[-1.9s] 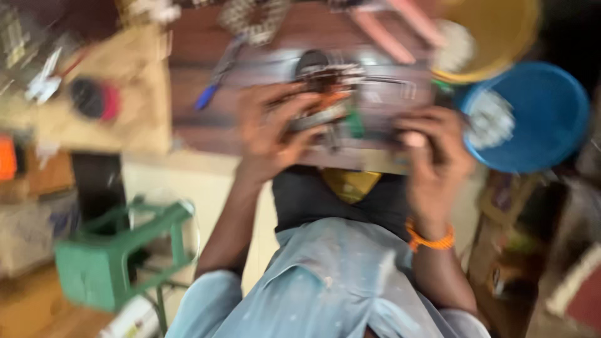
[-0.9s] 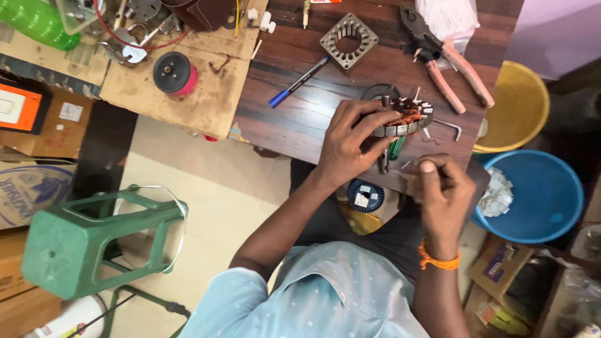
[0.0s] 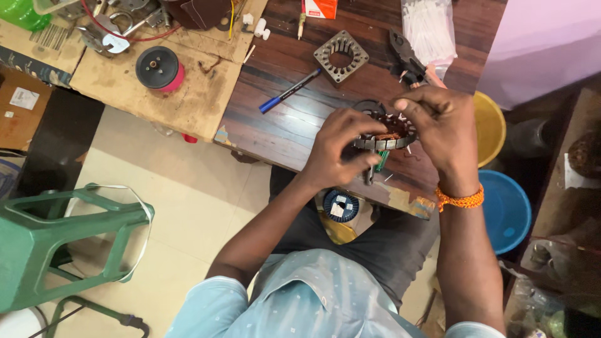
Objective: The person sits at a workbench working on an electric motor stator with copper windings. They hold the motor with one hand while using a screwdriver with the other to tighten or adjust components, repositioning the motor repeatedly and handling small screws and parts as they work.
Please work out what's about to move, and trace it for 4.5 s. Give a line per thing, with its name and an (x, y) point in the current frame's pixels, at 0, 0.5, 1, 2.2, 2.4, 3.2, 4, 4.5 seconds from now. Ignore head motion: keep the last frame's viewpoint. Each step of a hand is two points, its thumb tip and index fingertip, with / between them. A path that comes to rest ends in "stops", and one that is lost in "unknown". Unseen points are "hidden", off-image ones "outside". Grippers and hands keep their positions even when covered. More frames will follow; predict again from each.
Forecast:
left hand: (382, 153)/(381, 120) (384, 128)/(386, 122) (385, 140)/(393, 119) (402, 121)/(406, 112) (377, 129)/(383, 123) (390, 150)/(390, 129) (401, 123)/(406, 112) (388, 148)/(396, 127)
right hand: (399, 103)/(397, 105) (410, 135)/(417, 136) (375, 163)/(378, 162) (403, 104)/(408, 101) (388, 143)/(394, 140) (415, 148)/(422, 151) (411, 111)/(422, 113) (385, 163)/(394, 170)

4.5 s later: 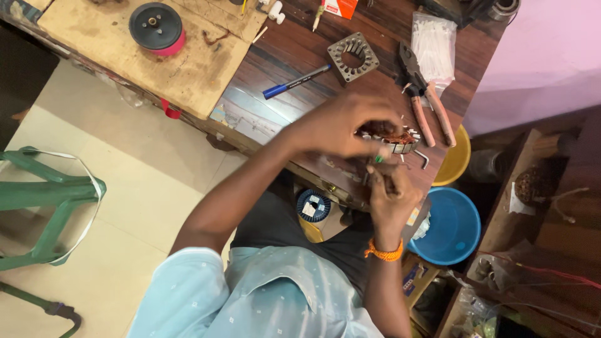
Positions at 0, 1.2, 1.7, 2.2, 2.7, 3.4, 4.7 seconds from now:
left hand: (386, 153)/(396, 133) (397, 132)/(403, 123) (389, 155)/(399, 131) (382, 156)/(395, 132) (407, 131)/(404, 113) (386, 136)/(393, 131) (390, 151)/(384, 119)
right hand: (374, 168)/(382, 176) (404, 130)/(414, 132) (383, 169)/(388, 168) (417, 150)/(422, 152) (409, 114)/(419, 116) (386, 153)/(396, 156) (408, 114)/(412, 111)

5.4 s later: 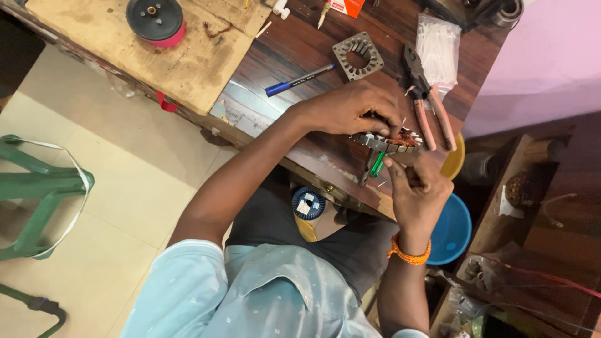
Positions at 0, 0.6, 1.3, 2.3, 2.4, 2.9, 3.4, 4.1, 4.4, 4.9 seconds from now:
left hand: (384, 136)/(394, 132) (392, 161)/(394, 134) (404, 146)/(394, 121) (391, 162)/(397, 133) (388, 160)/(395, 135) (393, 160)/(393, 124) (386, 137)/(392, 131) (389, 160)/(398, 137) (388, 159)/(396, 137) (407, 131)/(408, 119)
right hand: (389, 158)/(397, 160) (406, 172)/(412, 175) (411, 120)/(420, 120) (404, 174)/(407, 172) (413, 167)/(419, 171) (409, 126)/(417, 126) (391, 150)/(402, 150) (414, 176)/(418, 175) (416, 141)/(421, 142) (412, 118)/(421, 119)

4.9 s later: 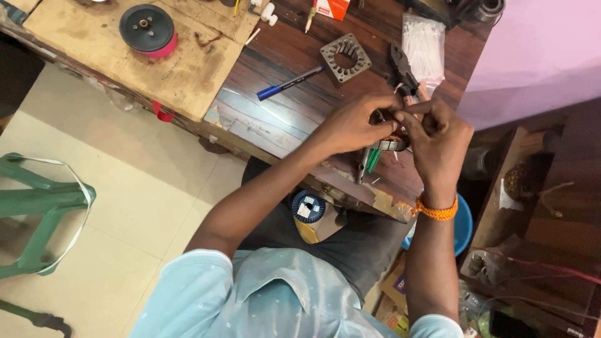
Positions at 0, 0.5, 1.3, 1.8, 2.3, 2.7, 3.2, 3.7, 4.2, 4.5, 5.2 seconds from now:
left hand: (397, 126)/(398, 115) (382, 133)/(390, 127) (383, 156)/(389, 133) (392, 142)/(388, 118) (379, 133)/(385, 129) (385, 162)/(397, 132) (380, 155)/(388, 135) (396, 132)/(399, 100) (377, 133)/(383, 128) (382, 160)/(393, 130) (387, 141)/(385, 98)
right hand: (402, 113)/(411, 114) (376, 158)/(382, 159) (405, 139)/(411, 137) (403, 113)/(406, 106) (384, 153)/(392, 152) (386, 168)/(392, 169) (406, 143)/(414, 145) (402, 110)/(410, 110) (371, 160)/(377, 163) (390, 169)/(396, 170) (400, 114)/(407, 113)

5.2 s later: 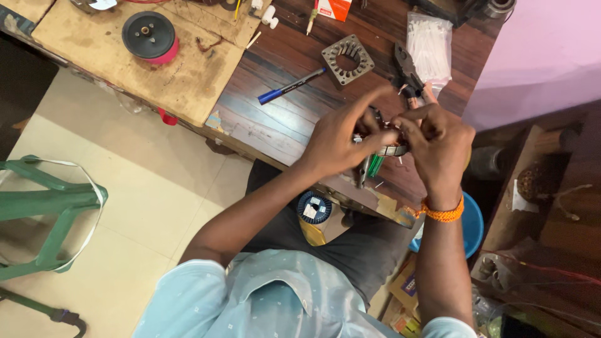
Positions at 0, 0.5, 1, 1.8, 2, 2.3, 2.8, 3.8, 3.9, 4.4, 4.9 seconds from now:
left hand: (388, 146)/(385, 102) (379, 140)/(383, 133) (387, 161)/(393, 136) (402, 131)/(402, 117) (385, 139)/(390, 134) (385, 145)/(391, 134) (384, 161)/(390, 139) (383, 139)/(389, 134) (385, 146)/(390, 135) (384, 162)/(394, 140) (377, 160)/(389, 136)
right hand: (403, 117)/(409, 116) (376, 163)/(383, 163) (410, 174)/(416, 176) (407, 115)/(416, 118) (389, 151)/(399, 151) (374, 167)/(380, 171) (417, 153)/(423, 154) (381, 163)/(388, 166) (380, 167)/(385, 172) (419, 161)/(425, 161) (411, 135)/(417, 133)

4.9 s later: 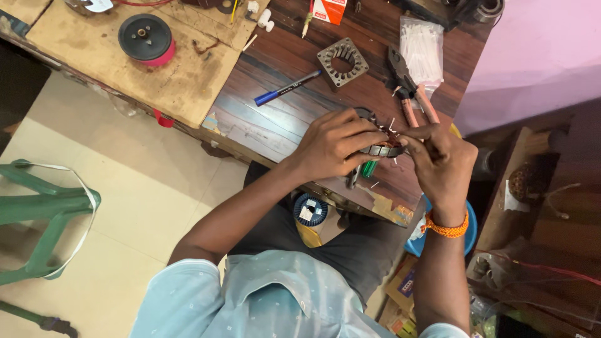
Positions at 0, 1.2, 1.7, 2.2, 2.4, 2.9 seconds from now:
motor stator with copper windings: (380, 142) hidden hidden (340, 134) (372, 151) (369, 150)
right hand: (404, 135)/(410, 133) (364, 106)/(376, 86) (375, 99)/(381, 76) (369, 177)/(374, 149) (366, 180)/(374, 180) (360, 181)/(365, 182)

